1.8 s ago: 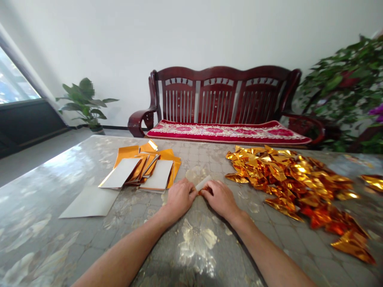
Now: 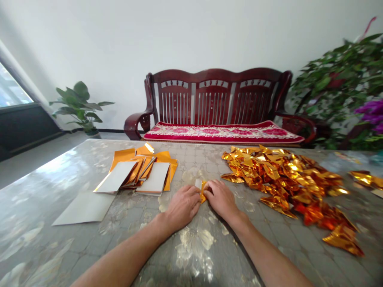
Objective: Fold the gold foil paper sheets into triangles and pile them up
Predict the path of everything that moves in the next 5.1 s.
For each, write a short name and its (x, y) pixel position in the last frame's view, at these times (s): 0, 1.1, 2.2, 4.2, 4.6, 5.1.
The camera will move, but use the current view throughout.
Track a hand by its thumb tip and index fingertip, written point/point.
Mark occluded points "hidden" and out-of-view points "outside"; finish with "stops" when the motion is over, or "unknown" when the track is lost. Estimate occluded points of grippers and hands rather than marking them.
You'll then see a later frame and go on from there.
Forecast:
left hand: (200, 201)/(200, 205) (205, 206)/(207, 202) (193, 194)/(192, 196) (191, 198)/(190, 202) (190, 195)/(190, 199) (195, 196)/(194, 201)
right hand: (207, 190)/(206, 192) (208, 187)/(208, 184) (204, 192)/(201, 195) (197, 200)/(200, 199) (197, 197)/(199, 198) (202, 190)/(201, 193)

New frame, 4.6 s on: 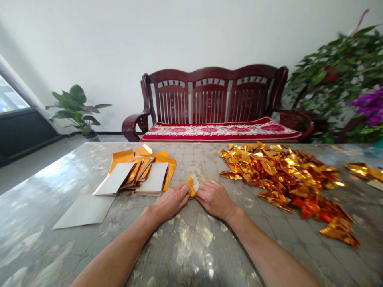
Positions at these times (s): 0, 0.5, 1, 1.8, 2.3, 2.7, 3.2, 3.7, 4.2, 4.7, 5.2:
left hand: (188, 194)/(189, 197) (194, 195)/(193, 199) (194, 195)/(195, 198) (195, 195)/(196, 198) (194, 194)/(193, 198) (193, 194)/(193, 198) (193, 194)/(193, 197) (193, 194)/(193, 198) (193, 195)/(195, 199) (198, 194)/(200, 196) (191, 193)/(196, 190)
right hand: (196, 196)/(198, 197) (201, 188)/(200, 192) (203, 191)/(202, 192) (202, 193)/(200, 192) (202, 193)/(201, 192) (201, 193)/(201, 194) (200, 193)/(201, 194) (201, 195)/(199, 195) (201, 194)/(200, 195) (203, 188)/(202, 189) (203, 191)/(204, 190)

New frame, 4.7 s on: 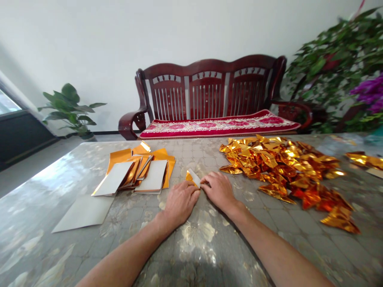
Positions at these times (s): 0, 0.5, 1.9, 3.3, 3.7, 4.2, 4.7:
gold foil paper with white backing: (193, 179) (193, 184) (198, 194) (199, 197) (199, 197) (197, 199) (196, 202)
left hand: (199, 191)/(201, 192) (192, 190)/(197, 186) (194, 194)/(195, 184) (193, 183)/(193, 185) (192, 183)/(193, 186) (194, 183)/(194, 187) (192, 185)/(192, 191)

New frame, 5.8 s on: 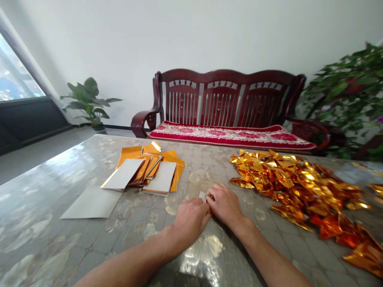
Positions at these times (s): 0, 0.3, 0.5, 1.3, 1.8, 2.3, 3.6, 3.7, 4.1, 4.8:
gold foil paper with white backing: (204, 203) (203, 203) (203, 203) (201, 197) (198, 194) stops
left hand: (210, 214)/(206, 217) (205, 211)/(201, 214) (201, 210)/(203, 211) (188, 203)/(198, 204) (201, 207)/(198, 201) (198, 199)/(195, 202) (194, 204)/(198, 204) (195, 204)/(198, 203) (197, 205)/(201, 201) (201, 203)/(203, 202)
right hand: (211, 195)/(210, 200) (211, 197)/(208, 202) (212, 198)/(208, 203) (210, 197)/(203, 199) (207, 196)/(205, 197) (206, 194)/(207, 196) (211, 193)/(206, 193) (210, 193)/(206, 194) (214, 196)/(208, 197) (208, 193)/(211, 197)

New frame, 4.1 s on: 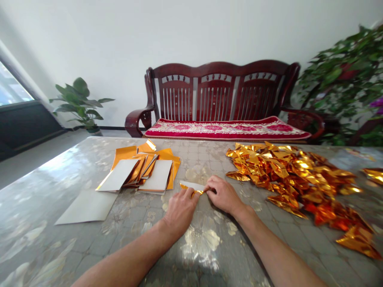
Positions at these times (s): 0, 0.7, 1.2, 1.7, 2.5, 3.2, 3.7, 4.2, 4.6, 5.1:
left hand: (194, 201)/(198, 197) (198, 199)/(199, 197) (193, 198)/(195, 198) (188, 193)/(191, 194) (190, 197)/(190, 199) (193, 219)/(197, 201) (192, 216)/(198, 204) (188, 209)/(191, 197) (188, 206)/(190, 200) (185, 191)/(188, 192)
right hand: (210, 191)/(204, 192) (205, 188)/(208, 192) (204, 190)/(206, 189) (199, 194)/(200, 194) (201, 191)/(201, 191) (199, 190)/(199, 190) (198, 189)/(199, 190) (198, 191)/(199, 191) (202, 192)/(200, 189) (202, 191)/(197, 182)

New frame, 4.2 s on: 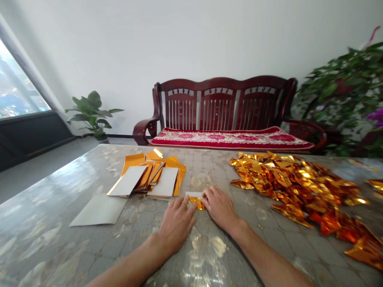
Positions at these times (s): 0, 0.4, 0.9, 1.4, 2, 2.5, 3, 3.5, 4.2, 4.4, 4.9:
gold foil paper with white backing: (196, 200) (197, 201) (200, 200) (199, 200) (199, 202) (200, 202) (201, 204) (200, 204) (203, 205) (203, 204) (205, 197)
left hand: (194, 216)/(197, 204) (194, 212)/(196, 207) (191, 198)/(193, 199) (192, 201)/(190, 194) (192, 197)/(191, 200) (190, 207)/(191, 207) (200, 214)/(201, 204) (197, 208)/(197, 211) (197, 206)/(194, 204) (197, 202)/(195, 204) (202, 199)/(205, 196)
right hand: (203, 199)/(204, 198) (207, 199)/(205, 197) (207, 199)/(202, 189) (208, 198)/(206, 193) (206, 196)/(204, 198) (207, 198)/(202, 199) (207, 197)/(210, 201) (209, 200)/(210, 199) (211, 200)/(210, 199) (211, 199)/(208, 197) (211, 194)/(210, 196)

